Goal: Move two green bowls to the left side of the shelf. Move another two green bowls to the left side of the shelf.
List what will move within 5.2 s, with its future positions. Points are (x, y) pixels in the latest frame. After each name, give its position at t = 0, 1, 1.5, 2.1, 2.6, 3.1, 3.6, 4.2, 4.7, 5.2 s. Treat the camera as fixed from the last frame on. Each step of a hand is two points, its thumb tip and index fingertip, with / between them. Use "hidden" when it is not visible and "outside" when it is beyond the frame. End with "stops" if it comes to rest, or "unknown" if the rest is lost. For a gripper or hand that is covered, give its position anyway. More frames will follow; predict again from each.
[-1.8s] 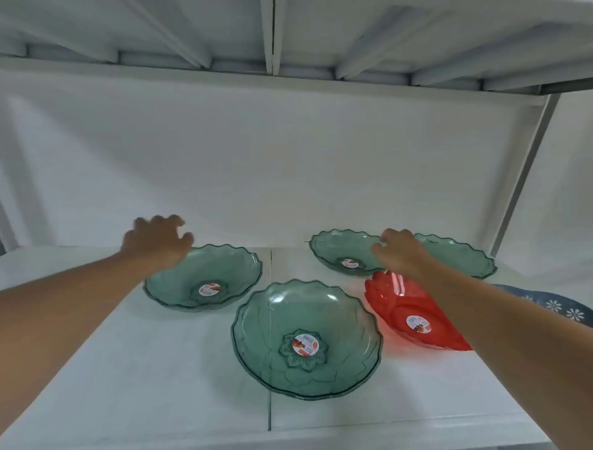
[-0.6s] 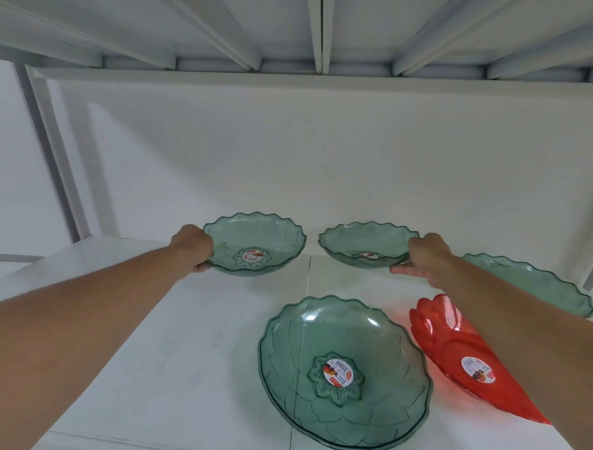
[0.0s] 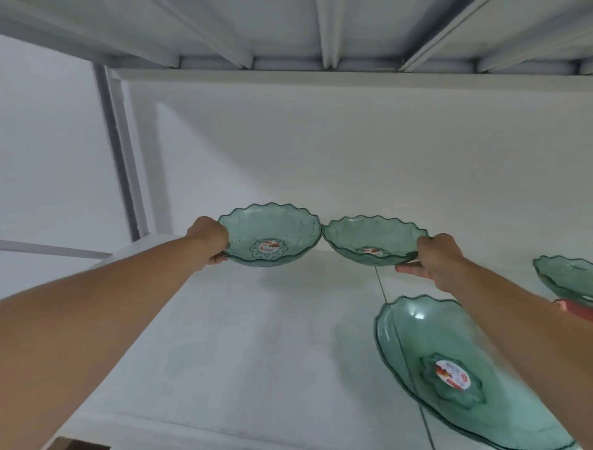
green scalloped bowl: (270, 235) (195, 245) stops
green scalloped bowl: (375, 240) (291, 253) stops
green scalloped bowl: (459, 371) (459, 371) (459, 371) (459, 371) (459, 371) (459, 371) (459, 371) (459, 371) (449, 350) (549, 282)
left hand: (219, 242)/(226, 241) (149, 245)/(158, 247) (170, 206)/(166, 198) (210, 218)/(216, 211) (216, 252)/(215, 235) (274, 295)/(276, 275) (436, 318)/(420, 293) (436, 335)/(409, 307) (387, 353)/(399, 359) (490, 278)/(504, 287)
right hand: (419, 247)/(411, 248) (328, 268)/(322, 265) (307, 230)/(324, 221) (268, 245)/(285, 233) (285, 289)/(304, 272) (394, 340)/(402, 303) outside outside/(566, 336) outside outside

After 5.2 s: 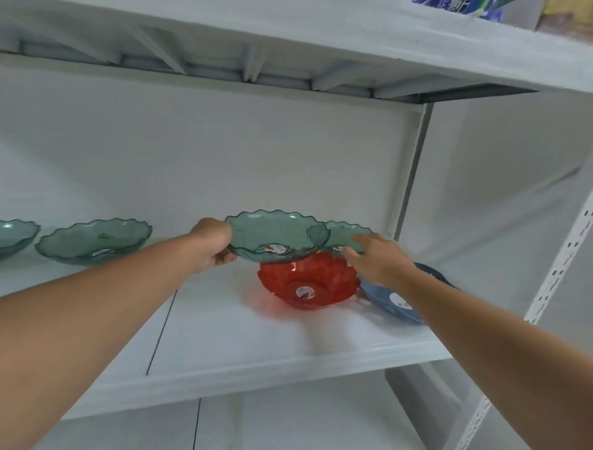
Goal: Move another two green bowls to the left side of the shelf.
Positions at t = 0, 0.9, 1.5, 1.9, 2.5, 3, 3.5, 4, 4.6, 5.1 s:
green scalloped bowl: (275, 236) (299, 218) (222, 205) (117, 206) (39, 218) outside outside outside outside outside
green scalloped bowl: (341, 238) (337, 246) (299, 230) (247, 224) (196, 233) (155, 218) (131, 234) (130, 240) (96, 237) (96, 237)
left hand: (227, 237)/(235, 242) (267, 220)/(274, 223) (181, 217)/(192, 218) (50, 222)/(69, 221) outside outside outside outside outside outside
right hand: (344, 247)/(351, 236) (375, 243)/(371, 248) (337, 226)/(333, 229) (280, 228)/(277, 231) (227, 233)/(226, 237) (183, 225)/(179, 226) (154, 227)/(154, 231) (157, 233)/(155, 238) (72, 208)/(96, 197) (27, 233)/(56, 220)

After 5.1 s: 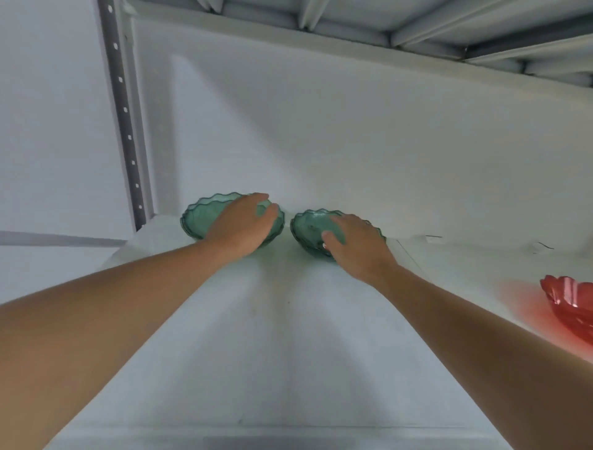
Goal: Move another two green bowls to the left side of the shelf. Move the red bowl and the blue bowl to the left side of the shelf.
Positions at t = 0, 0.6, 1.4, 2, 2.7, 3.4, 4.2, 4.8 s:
red scalloped bowl: (571, 306) (571, 306) (571, 306) (571, 306) (575, 314) (547, 306) (328, 320) (213, 307)
blue flower-patterned bowl: outside outside outside outside outside outside (460, 316) (379, 308)
left hand: (272, 204)/(267, 197) (384, 276)/(355, 266) outside/(572, 334) outside (574, 322)/(537, 309) (525, 320)/(516, 312) (260, 345)/(273, 335) (141, 325)/(147, 319)
right hand: (327, 233)/(331, 217) (481, 311)/(465, 275) outside outside outside outside (566, 349)/(548, 346) (457, 330)/(445, 331)

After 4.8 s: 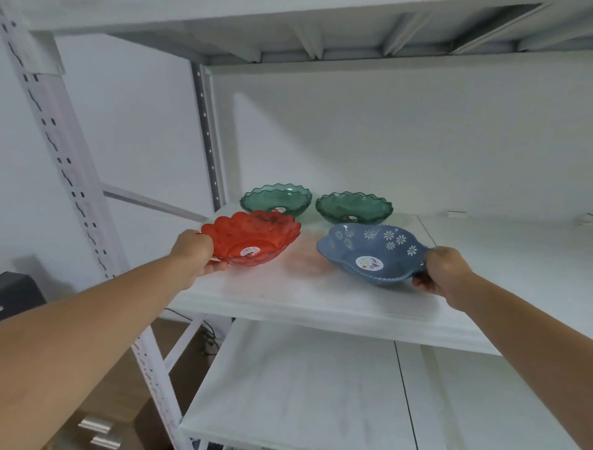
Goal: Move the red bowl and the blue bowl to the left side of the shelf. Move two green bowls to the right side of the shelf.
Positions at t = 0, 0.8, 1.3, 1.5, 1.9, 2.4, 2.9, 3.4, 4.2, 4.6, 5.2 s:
green scalloped bowl: (276, 203) (276, 203) (276, 203) (276, 203) (276, 203) (276, 203) (276, 203) (277, 204) (317, 192) (366, 190) (397, 189)
green scalloped bowl: (354, 210) (354, 210) (354, 210) (354, 210) (354, 210) (354, 210) (354, 210) (352, 214) (397, 210) (454, 209) (494, 209)
green scalloped bowl: (276, 199) (276, 199) (276, 199) (276, 199) (276, 199) (276, 199) (276, 199) (278, 202) (317, 189) (363, 187) (395, 185)
green scalloped bowl: (355, 206) (355, 206) (355, 206) (355, 206) (355, 206) (355, 206) (355, 206) (354, 211) (398, 206) (455, 205) (496, 205)
blue flower-patterned bowl: (373, 253) (366, 258) (362, 251) stops
left hand: (214, 242)/(217, 243) (216, 223)/(211, 225) (238, 186)/(236, 184) (241, 188)/(239, 186) (253, 192)/(247, 192) (257, 180)/(254, 190) (256, 181)/(249, 175) (247, 207)/(252, 210) (285, 195)/(293, 197) (332, 197)/(339, 199) (362, 193)/(371, 196)
right hand: (427, 262)/(417, 264) (413, 251)/(415, 267) (349, 209)/(362, 198) (362, 209)/(373, 202) (380, 213)/(386, 206) (363, 207)/(368, 200) (378, 201)/(392, 194) (391, 220)/(385, 222) (439, 219)/(427, 221) (504, 217)/(489, 220) (551, 218)/(535, 219)

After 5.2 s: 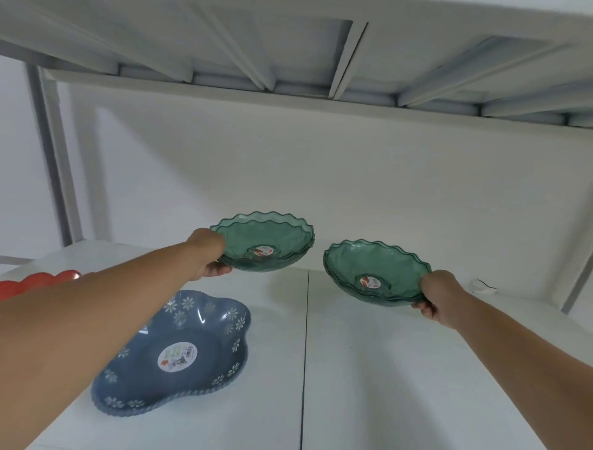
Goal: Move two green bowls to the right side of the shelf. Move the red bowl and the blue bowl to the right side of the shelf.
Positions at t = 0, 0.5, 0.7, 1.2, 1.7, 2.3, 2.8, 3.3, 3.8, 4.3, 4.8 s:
green scalloped bowl: (263, 245) (342, 257) (366, 271) (395, 275) (394, 285) stops
green scalloped bowl: (374, 276) (439, 279) (454, 283) (483, 301) (483, 301) (497, 303) stops
green scalloped bowl: (263, 239) (341, 252) (364, 265) (394, 270) (394, 280) stops
green scalloped bowl: (377, 271) (441, 274) (457, 278) (485, 297) (485, 297) (500, 298) stops
left hand: (218, 248)/(229, 253) (298, 263)/(310, 266) (323, 275)/(333, 277) (365, 280)/(361, 278) (364, 281)/(350, 283) (448, 278)/(403, 248) (438, 334)/(385, 291) (400, 379)/(350, 314) (307, 403)/(274, 330) (125, 382)/(139, 317) outside/(27, 311)
right hand: (429, 293)/(415, 292) (494, 294)/(481, 293) (512, 298)/(496, 298) (544, 316)/(530, 316) (547, 295)/(542, 310) (507, 290)/(492, 264) (515, 340)/(499, 305) (518, 395)/(495, 341) (428, 409)/(415, 359) (263, 392)/(288, 351) (212, 354)/(246, 322)

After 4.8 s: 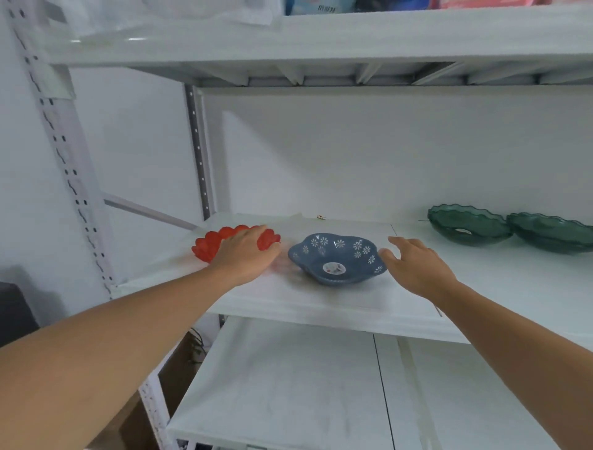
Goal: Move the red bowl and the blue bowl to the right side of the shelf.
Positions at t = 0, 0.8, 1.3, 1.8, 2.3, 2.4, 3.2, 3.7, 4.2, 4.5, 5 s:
red scalloped bowl: (227, 242) (246, 250) (250, 223) (274, 232) (315, 234) (326, 234) (376, 249) (462, 258) (541, 271) (536, 276) (542, 275)
blue flower-patterned bowl: (336, 259) (340, 260) (350, 235) (368, 241) (426, 243) (440, 244) (502, 264) (592, 269) outside outside outside
left hand: (277, 243)/(269, 234) (198, 241)/(193, 245) (209, 224)/(214, 227) (234, 232)/(240, 234) (278, 235)/(285, 237) (291, 237)/(298, 238) (342, 254)/(346, 255) (420, 266)/(428, 266) (492, 276)/(492, 276) (485, 268)/(474, 278) (524, 191)/(474, 196)
right hand: (385, 247)/(390, 237) (381, 258)/(386, 276) (398, 256)/(389, 258) (422, 267)/(409, 269) (483, 272)/(466, 271) (500, 271)/(481, 269) (569, 291)/(546, 289) outside outside outside outside

